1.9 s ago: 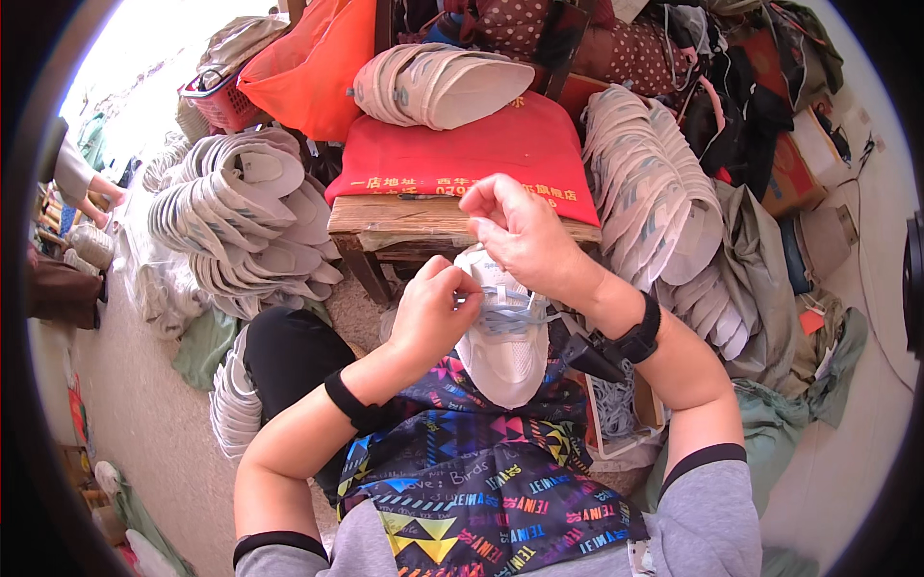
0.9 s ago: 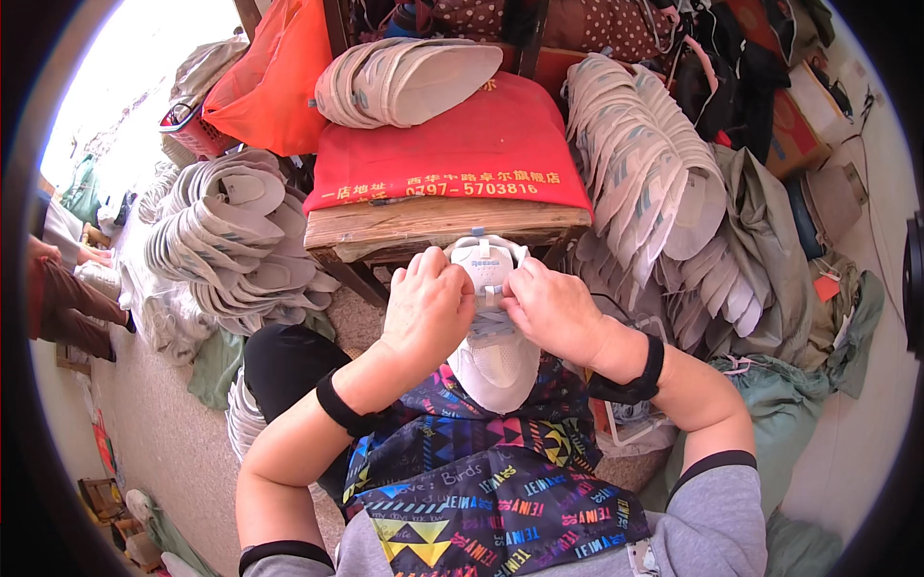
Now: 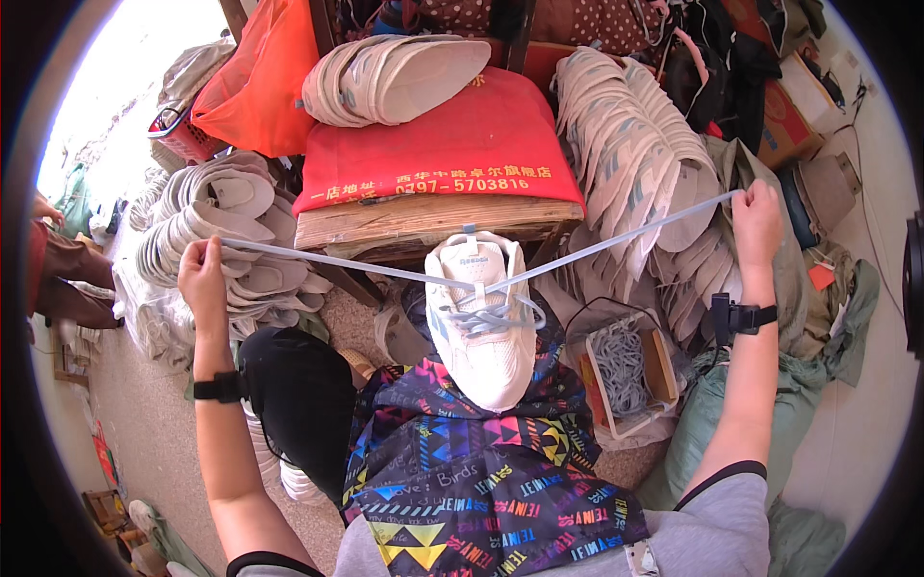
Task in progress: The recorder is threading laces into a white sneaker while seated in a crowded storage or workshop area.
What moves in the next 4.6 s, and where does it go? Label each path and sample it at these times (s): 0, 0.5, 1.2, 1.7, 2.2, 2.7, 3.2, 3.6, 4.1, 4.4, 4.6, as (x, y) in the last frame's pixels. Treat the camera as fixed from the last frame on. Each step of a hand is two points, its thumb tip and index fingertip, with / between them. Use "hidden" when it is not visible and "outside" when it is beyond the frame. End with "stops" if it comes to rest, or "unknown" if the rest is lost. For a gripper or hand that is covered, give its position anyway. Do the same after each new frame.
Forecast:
left hand: (224, 241)/(221, 239) (452, 324)/(456, 316) (440, 317)/(433, 297) (453, 293)/(455, 274) (352, 272)/(348, 269) (462, 304)/(453, 295) (456, 318)/(452, 312) (469, 309)/(459, 303) (446, 294)/(438, 277) (456, 293)/(445, 293) (451, 290)/(441, 288)
right hand: (734, 192)/(741, 197) (516, 284)/(509, 266) (516, 286)/(516, 272) (496, 321)/(500, 304) (521, 300)/(519, 298) (499, 298)/(499, 279) (498, 294)/(487, 276) (505, 313)/(505, 303) (498, 287)/(506, 279) (498, 306)/(493, 300) (496, 298)/(499, 289)

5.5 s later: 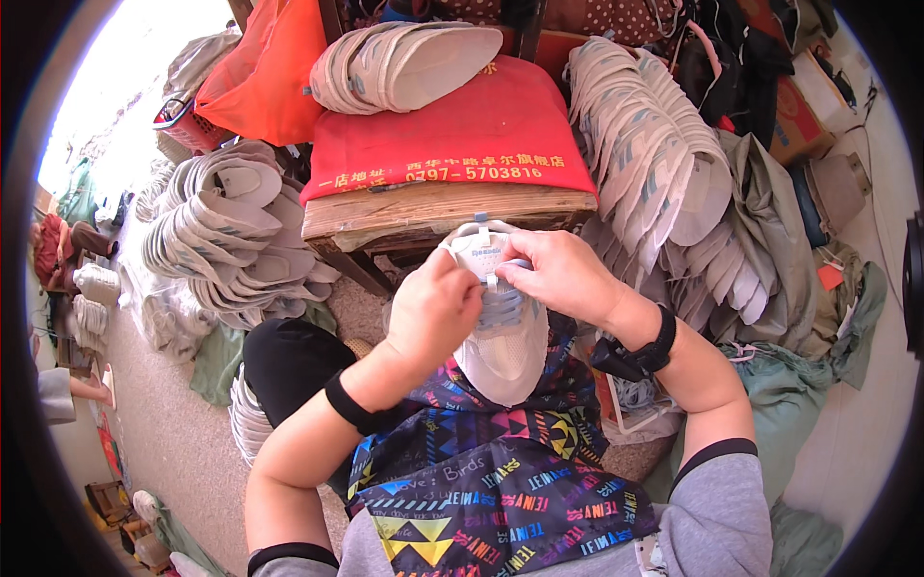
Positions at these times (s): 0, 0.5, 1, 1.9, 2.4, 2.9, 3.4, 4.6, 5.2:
left hand: (479, 292)/(471, 287) (475, 285)/(458, 288) (445, 284)/(442, 305) (260, 275)/(268, 271) (250, 271)/(249, 251) (443, 285)/(449, 292) (451, 294)/(451, 308) (488, 226)/(496, 236) (382, 211)/(397, 220)
right hand: (504, 272)/(512, 263) (520, 273)/(537, 280) (511, 287)/(518, 282) (720, 255)/(714, 242) (651, 265)/(651, 248) (529, 285)/(531, 279) (531, 287)/(509, 256) (499, 194)/(501, 203) (504, 234)/(490, 249)

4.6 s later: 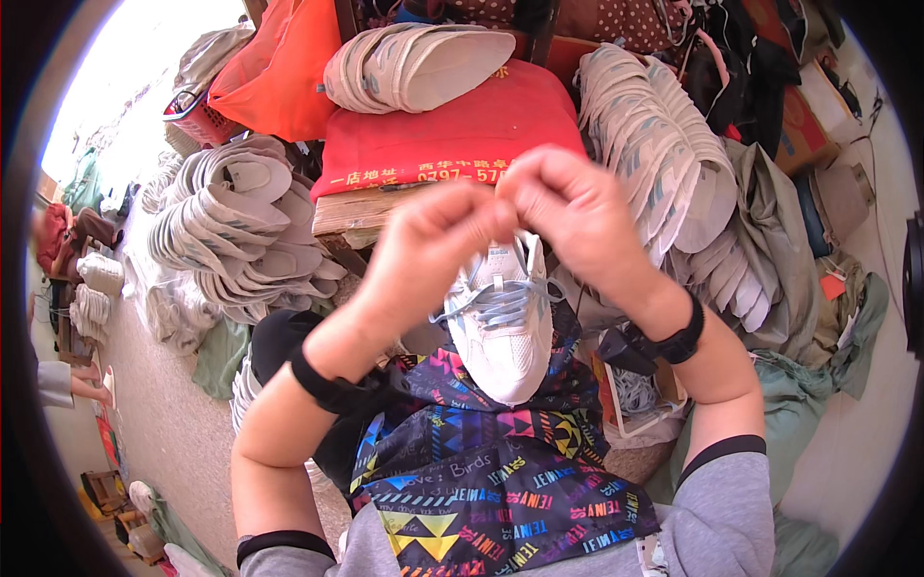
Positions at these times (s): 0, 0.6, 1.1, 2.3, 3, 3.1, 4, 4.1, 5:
left hand: (501, 227)/(508, 237) (395, 209)/(409, 219) (357, 253)/(363, 234) (296, 232)/(305, 221) (233, 229)/(241, 215) (229, 228)/(237, 214) (344, 246)/(354, 242) (275, 235)/(282, 227) (467, 297)/(467, 290)
right hand: (512, 196)/(513, 204) (516, 236)/(501, 250) (581, 273)/(586, 264) (539, 295)/(532, 303) (724, 203)/(717, 185) (738, 204)/(733, 187) (523, 298)/(528, 294) (536, 272)/(546, 260) (776, 133)/(761, 121)

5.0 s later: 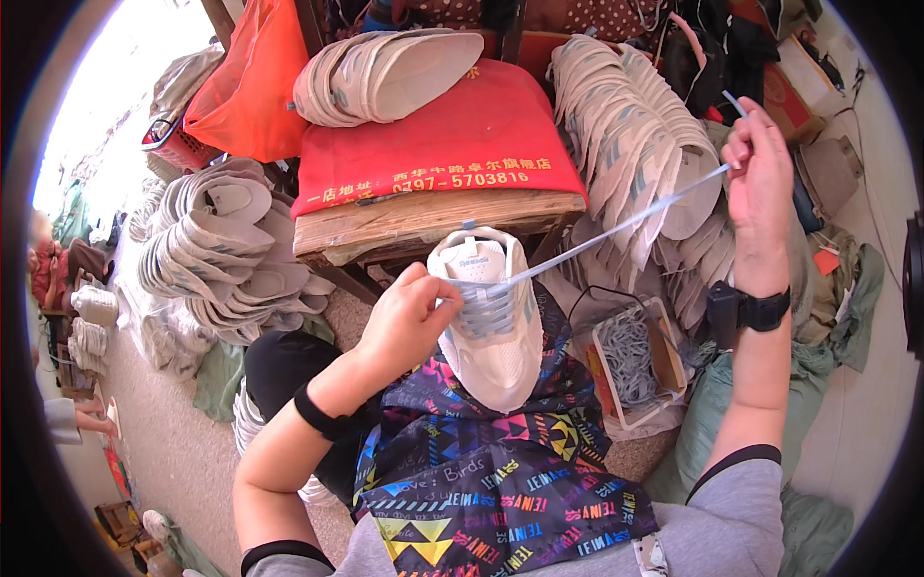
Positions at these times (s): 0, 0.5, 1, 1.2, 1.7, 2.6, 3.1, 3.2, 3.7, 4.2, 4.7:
left hand: (451, 305)/(452, 298) (456, 302)/(454, 296) (441, 296)/(430, 288) (459, 307)/(454, 308) (412, 267)/(423, 265) (445, 288)/(441, 307) (440, 294)/(427, 285) (433, 289)/(437, 261) (444, 297)/(441, 284) (496, 248)/(495, 246) (417, 208)/(436, 200)
right hand: (757, 113)/(741, 101) (670, 144)/(657, 133) (670, 157)/(660, 138) (696, 153)/(686, 145) (578, 229)/(575, 227) (528, 273)/(530, 263) (521, 284)/(518, 275) (524, 274)/(518, 263) (516, 289)/(519, 275) (479, 204)/(478, 211) (484, 215)/(477, 212)

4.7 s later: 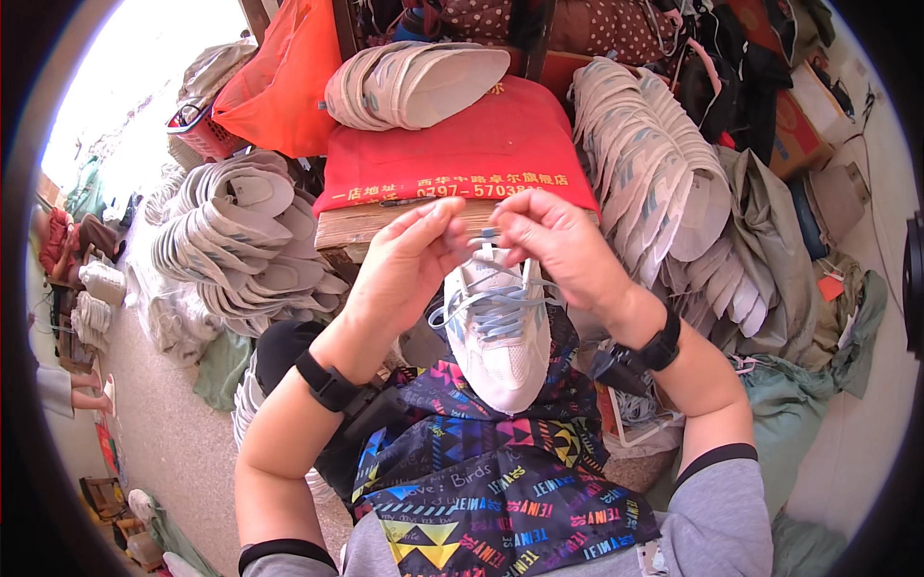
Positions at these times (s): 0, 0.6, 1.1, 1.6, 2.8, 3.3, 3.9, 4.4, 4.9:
white sneaker upper: (497, 325) (496, 324) (497, 327) (500, 327) (518, 336) (516, 344) (516, 344) hidden hidden
white sneaker upper: (423, 333) (423, 333) (423, 333) (423, 333) (424, 340) (380, 317) (470, 271) (504, 315) (509, 324)
left hand: (441, 210)/(459, 205) (423, 268)/(429, 256) (443, 287)/(439, 283) (453, 283)/(463, 269) (401, 356)/(413, 347) (372, 336)/(357, 330) (357, 298)/(357, 256) (478, 265)/(448, 218) (504, 285)/(480, 238)
right hand: (504, 222)/(497, 219) (542, 274)/(543, 273) (531, 271)/(523, 254) (532, 277)/(524, 270) (546, 327)/(555, 314) (513, 277)/(510, 265) (517, 239)/(489, 227) (554, 267)/(531, 274) (540, 259)/(530, 234)

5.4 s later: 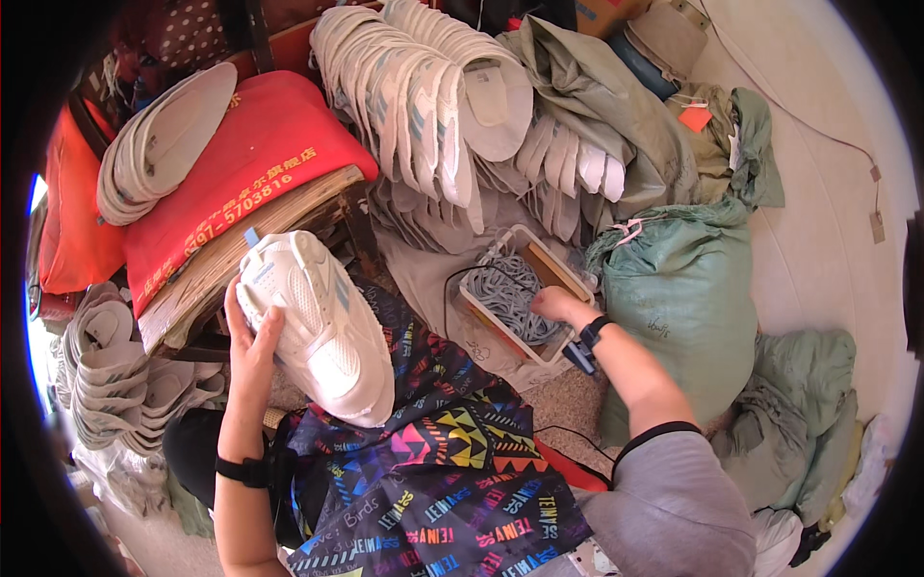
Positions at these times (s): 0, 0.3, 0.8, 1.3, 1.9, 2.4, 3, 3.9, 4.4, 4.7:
light blue shoelace: hidden hidden (480, 262) (372, 335) (406, 195) (332, 377) (324, 338) (317, 335) (315, 328) (303, 342)
left hand: (274, 308)/(245, 273) (265, 313)/(236, 281) (264, 317)/(224, 262) (308, 403)/(320, 414) (223, 445)/(251, 463) (352, 395)/(358, 397) (316, 356)/(329, 352) (317, 358)/(308, 335) (309, 340)/(301, 324) (225, 433)/(229, 423)
right hand: (528, 308)/(536, 309) (498, 300)/(505, 278) (478, 265)/(476, 278) (420, 309)/(416, 310) (607, 41)/(574, 43) (319, 369)/(286, 362) (338, 326)/(338, 316) (327, 328)/(330, 321) (322, 323)/(327, 314) (386, 311)/(392, 299)

